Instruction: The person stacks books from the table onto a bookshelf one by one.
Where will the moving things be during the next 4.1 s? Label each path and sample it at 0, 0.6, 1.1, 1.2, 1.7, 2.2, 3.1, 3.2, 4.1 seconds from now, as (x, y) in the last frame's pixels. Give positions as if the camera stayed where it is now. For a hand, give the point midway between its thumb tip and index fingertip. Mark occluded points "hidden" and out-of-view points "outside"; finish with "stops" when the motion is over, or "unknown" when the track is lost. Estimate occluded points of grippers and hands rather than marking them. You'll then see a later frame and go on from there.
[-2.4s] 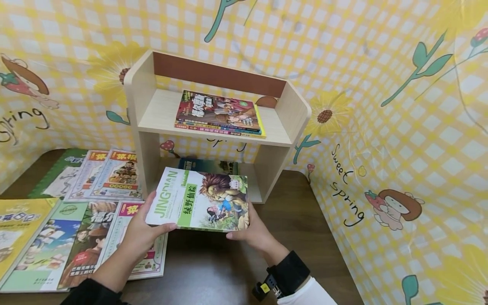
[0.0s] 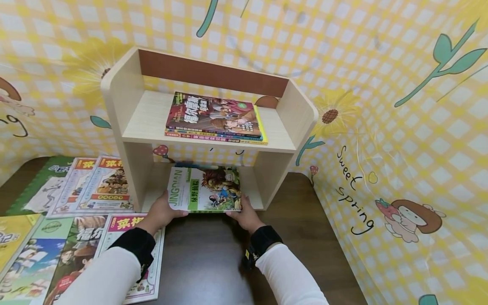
pale book with pink title banner: (130, 250) (130, 250) (130, 250) (130, 250) (130, 250) (130, 250) (130, 250) (130, 250) (128, 263)
left hand: (178, 199) (181, 196) (180, 194) (180, 194) (179, 192) (165, 200) (105, 258) (105, 260) (111, 252)

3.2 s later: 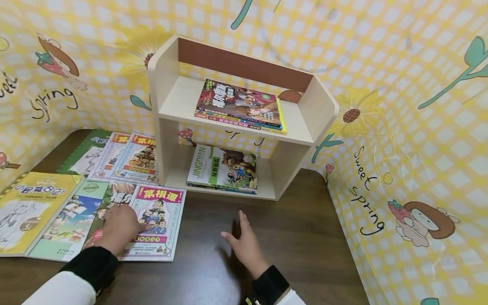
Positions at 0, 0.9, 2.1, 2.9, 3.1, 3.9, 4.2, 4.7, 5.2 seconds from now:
pale book with pink title banner: (152, 220) (156, 222) (196, 230) (215, 239) (216, 238) (213, 224) (211, 211) (208, 207) (210, 202)
left hand: (133, 224) (137, 218) (168, 212) (177, 224) (179, 220) (176, 216) (175, 209) (172, 205) (178, 204)
right hand: (225, 219) (193, 229) (216, 222) (232, 220) (232, 218) (243, 201) (238, 208) (229, 214) (231, 212)

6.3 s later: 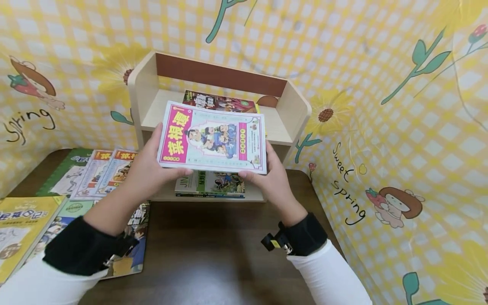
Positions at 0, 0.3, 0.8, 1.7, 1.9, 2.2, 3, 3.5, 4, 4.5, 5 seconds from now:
pale book with pink title banner: (213, 138) (214, 129) (215, 121) (220, 112) (220, 110) stops
dark detective comic book: (128, 237) (128, 237) (128, 237) (128, 237) (128, 237) (128, 237) (128, 237) (128, 237) (128, 237) (108, 230) (104, 231)
left hand: (175, 142) (178, 130) (181, 122) (190, 115) (191, 114) (191, 112) (170, 122) (85, 190) (74, 230) (87, 248) (92, 231)
right hand: (243, 152) (242, 140) (244, 131) (244, 123) (243, 121) (245, 120) (248, 120) (246, 147) (222, 193) (193, 226) (171, 231)

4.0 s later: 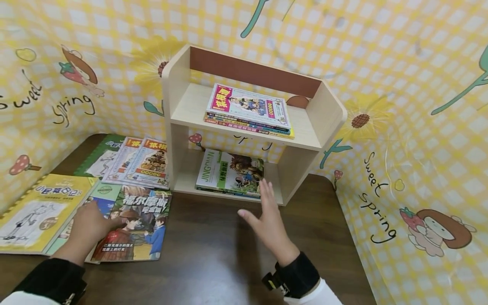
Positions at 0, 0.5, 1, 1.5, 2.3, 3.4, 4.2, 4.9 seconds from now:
dark detective comic book: (133, 223) (135, 224) (132, 224) (146, 228) (188, 225) (216, 228) (218, 218) (215, 220)
left hand: (104, 212) (113, 230) (119, 215) (135, 221) (162, 216) (182, 208) stops
right hand: (243, 193) (212, 222) (190, 224) (187, 216) (212, 212) (232, 203) (237, 194) (238, 200)

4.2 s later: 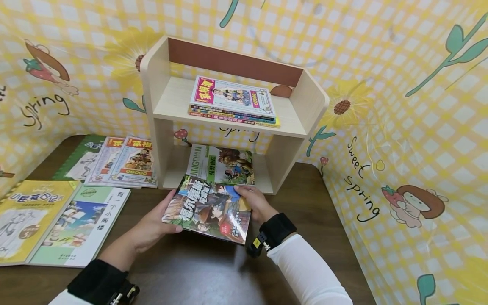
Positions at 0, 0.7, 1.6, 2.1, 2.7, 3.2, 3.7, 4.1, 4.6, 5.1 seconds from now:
dark detective comic book: (208, 209) (207, 212) (206, 200) (205, 192) (211, 189) (212, 188) (212, 178) (212, 172) (215, 167) (216, 165)
left hand: (172, 207) (172, 209) (169, 202) (168, 197) (179, 194) (182, 192) (183, 182) (184, 177) (185, 172) (189, 169)
right hand: (227, 187) (228, 193) (236, 196) (227, 201) (232, 196) (232, 196) (229, 187) (228, 182) (228, 178) unknown

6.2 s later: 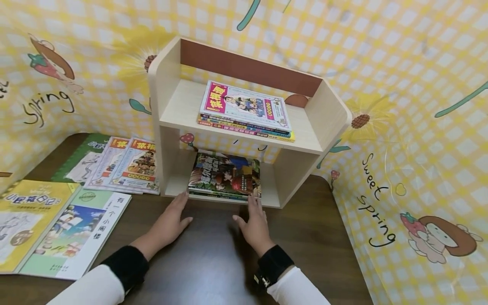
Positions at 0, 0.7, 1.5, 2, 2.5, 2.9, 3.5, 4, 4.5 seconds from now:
pale blue book with orange title banner: (140, 164) (140, 164) (140, 164) (140, 163) (112, 160) (100, 193) (176, 230) (202, 221) (206, 236)
left hand: (183, 204) (118, 191) (121, 177) (111, 179) (95, 180) (84, 210) (147, 250) (180, 244) (170, 231)
right hand: (235, 204) (214, 234) (212, 245) (216, 247) (219, 248) (214, 245) (204, 236) (224, 231) (235, 230)

